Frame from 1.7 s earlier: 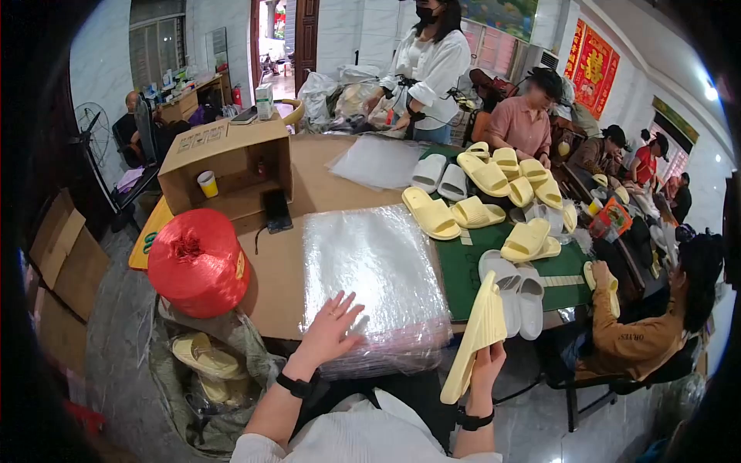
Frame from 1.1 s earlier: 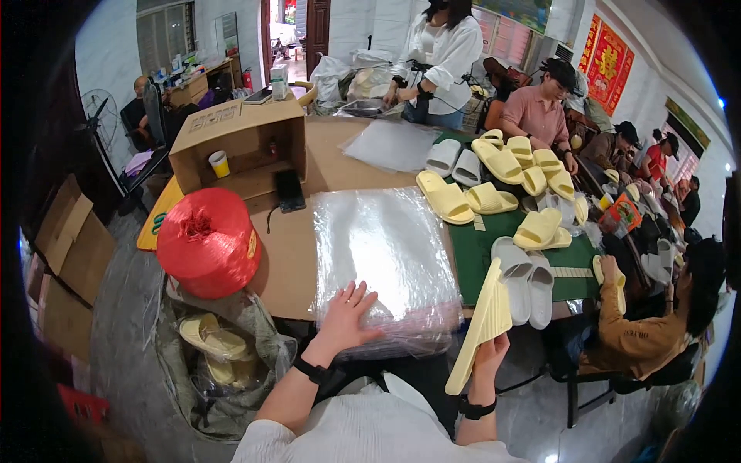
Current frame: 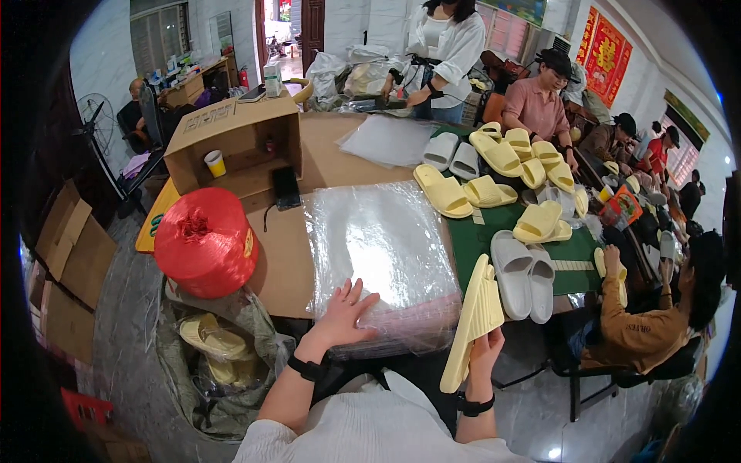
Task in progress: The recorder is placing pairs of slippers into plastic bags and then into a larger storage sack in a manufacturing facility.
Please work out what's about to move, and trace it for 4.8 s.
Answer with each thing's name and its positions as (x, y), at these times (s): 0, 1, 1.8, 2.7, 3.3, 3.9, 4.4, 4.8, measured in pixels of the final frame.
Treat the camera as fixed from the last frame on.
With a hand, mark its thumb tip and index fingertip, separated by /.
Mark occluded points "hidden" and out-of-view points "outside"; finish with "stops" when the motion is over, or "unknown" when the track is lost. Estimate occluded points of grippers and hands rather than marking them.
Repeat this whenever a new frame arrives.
pair of yellow slippers: (475, 318) (462, 318) (415, 341) (385, 248) (381, 257) stops
left hand: (376, 335)/(377, 294) (358, 302)/(367, 287) (391, 324)/(404, 303) (391, 358)/(412, 340) (318, 312)/(314, 310) (320, 320)/(322, 323) (319, 307)/(318, 303) (336, 306)/(329, 279)
right hand: (478, 322)/(478, 311) (470, 327)/(479, 313) (410, 353)/(420, 349) (383, 253)/(395, 256) (470, 332)/(457, 337) (450, 299)/(447, 302) (451, 286)/(451, 285) (434, 293)/(448, 271)

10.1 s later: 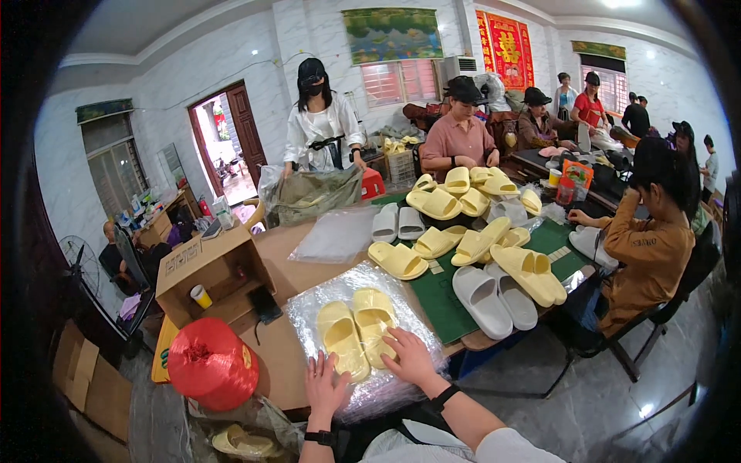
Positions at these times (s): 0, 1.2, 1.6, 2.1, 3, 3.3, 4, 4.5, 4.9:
pair of yellow slippers: (358, 333) (358, 332) (360, 334) (360, 330) (369, 333) (372, 340) outside (237, 453) (244, 451)
clear plastic bag: (358, 331) (358, 330) (360, 331) (360, 328) (370, 330) (369, 332) outside (241, 453) (247, 451)
left hand: (348, 375)/(332, 355) (350, 374)/(334, 355) (352, 375)/(335, 356) (352, 372)/(325, 355) (348, 374)/(343, 351) (375, 401)/(370, 381) outside (251, 441)/(246, 441) (260, 443)/(250, 443)
right hand: (384, 356)/(386, 338) (385, 355)/(387, 338) (386, 356)/(388, 338) (386, 355)/(387, 336) (396, 358)/(398, 337) (396, 383)/(394, 363) (343, 459)/(334, 459) outside outside/(332, 459)

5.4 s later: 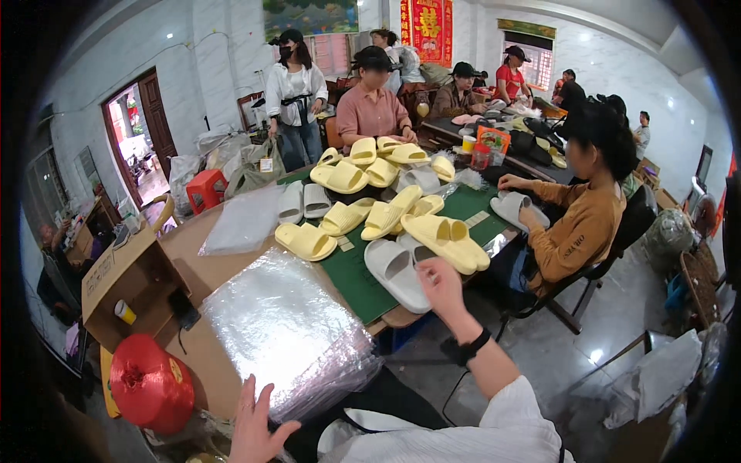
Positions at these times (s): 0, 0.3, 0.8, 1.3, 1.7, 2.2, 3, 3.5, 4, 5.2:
pair of yellow slippers: (447, 241) (443, 241) (451, 226) (297, 323) (313, 315) (375, 330) (397, 243) (370, 380) (355, 377) (280, 331)
left hand: (286, 416)/(263, 387) (295, 377)/(281, 352) (302, 378)/(288, 355) (304, 377)/(289, 354) (306, 375)/(290, 352) (316, 376)/(294, 350) (304, 373)/(296, 354) (286, 357)/(285, 342) (303, 367)/(300, 345) (268, 408)/(248, 385)
right hand: (421, 276)/(422, 270) (446, 238)/(457, 235) (459, 228)/(464, 229) (303, 325)/(311, 316) (308, 315)/(320, 313) (386, 331)/(390, 332) (396, 265)/(387, 260) (392, 381)/(386, 372) (357, 382)/(371, 378) (372, 348)/(368, 338)

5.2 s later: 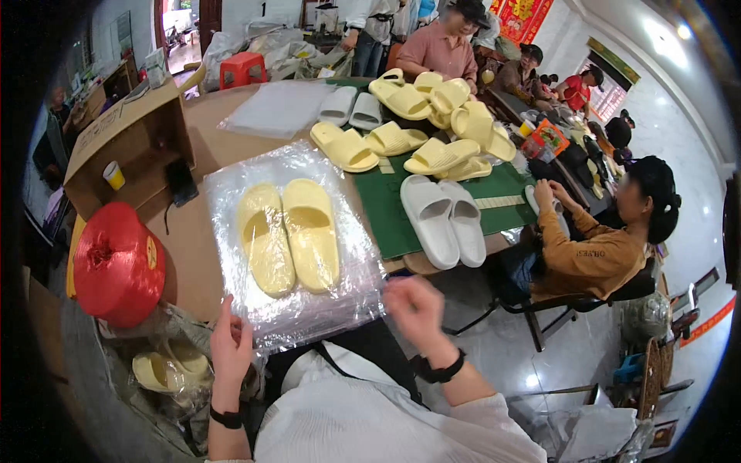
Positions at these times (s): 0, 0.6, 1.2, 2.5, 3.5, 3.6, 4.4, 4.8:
clear plastic bag: (295, 247) (285, 256) (292, 256) (294, 243) (278, 234) (276, 236) (285, 230) (288, 235)
left hand: (246, 325)/(231, 294) (241, 324)/(242, 308) (276, 362)/(256, 326) (243, 291)/(242, 299) (281, 291)/(240, 267) (280, 290)/(239, 269) (272, 269)/(257, 252) (282, 285)/(277, 265)
right hand: (390, 293)/(390, 281) (376, 305)/(366, 298) (369, 312)/(359, 296) (289, 312)/(280, 287) (319, 289)/(330, 256) (319, 289)/(329, 257) (322, 285)/(332, 254) (340, 289)/(376, 252)

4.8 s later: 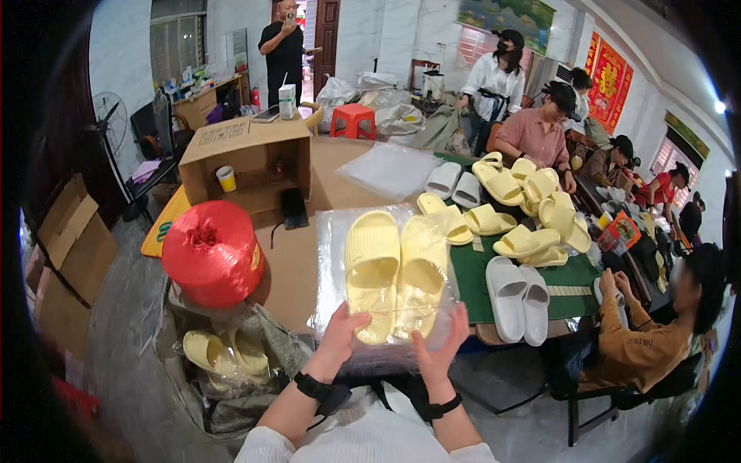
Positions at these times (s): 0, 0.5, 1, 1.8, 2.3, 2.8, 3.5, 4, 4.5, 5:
pair of yellow slippers: (396, 275) (358, 306) (195, 377) (230, 360) (236, 353) stops
clear plastic bag: (396, 273) (357, 304) (196, 378) (232, 361) (238, 350) stops
pair of light grey slippers: (518, 300) (518, 300) (518, 300) (518, 300) (518, 300) (518, 300) (515, 298) (497, 331) (474, 349) (477, 344)
left hand: (367, 315)/(366, 299) (352, 368)/(354, 348) (188, 409)/(193, 396) (211, 329)/(218, 328) (228, 318)/(203, 299) (364, 299)/(366, 274) (370, 317)/(373, 291) (373, 329)/(372, 292) (377, 343)/(381, 318) (372, 307)/(373, 306)
right hand: (416, 332)/(455, 307) (385, 362)/(395, 338) (412, 334)/(417, 322) (401, 329)/(406, 316) (399, 330)/(405, 316) (398, 336)/(404, 318) (515, 294)/(526, 296) (501, 334)/(508, 342) (481, 359)/(485, 351) (483, 360)/(490, 347)

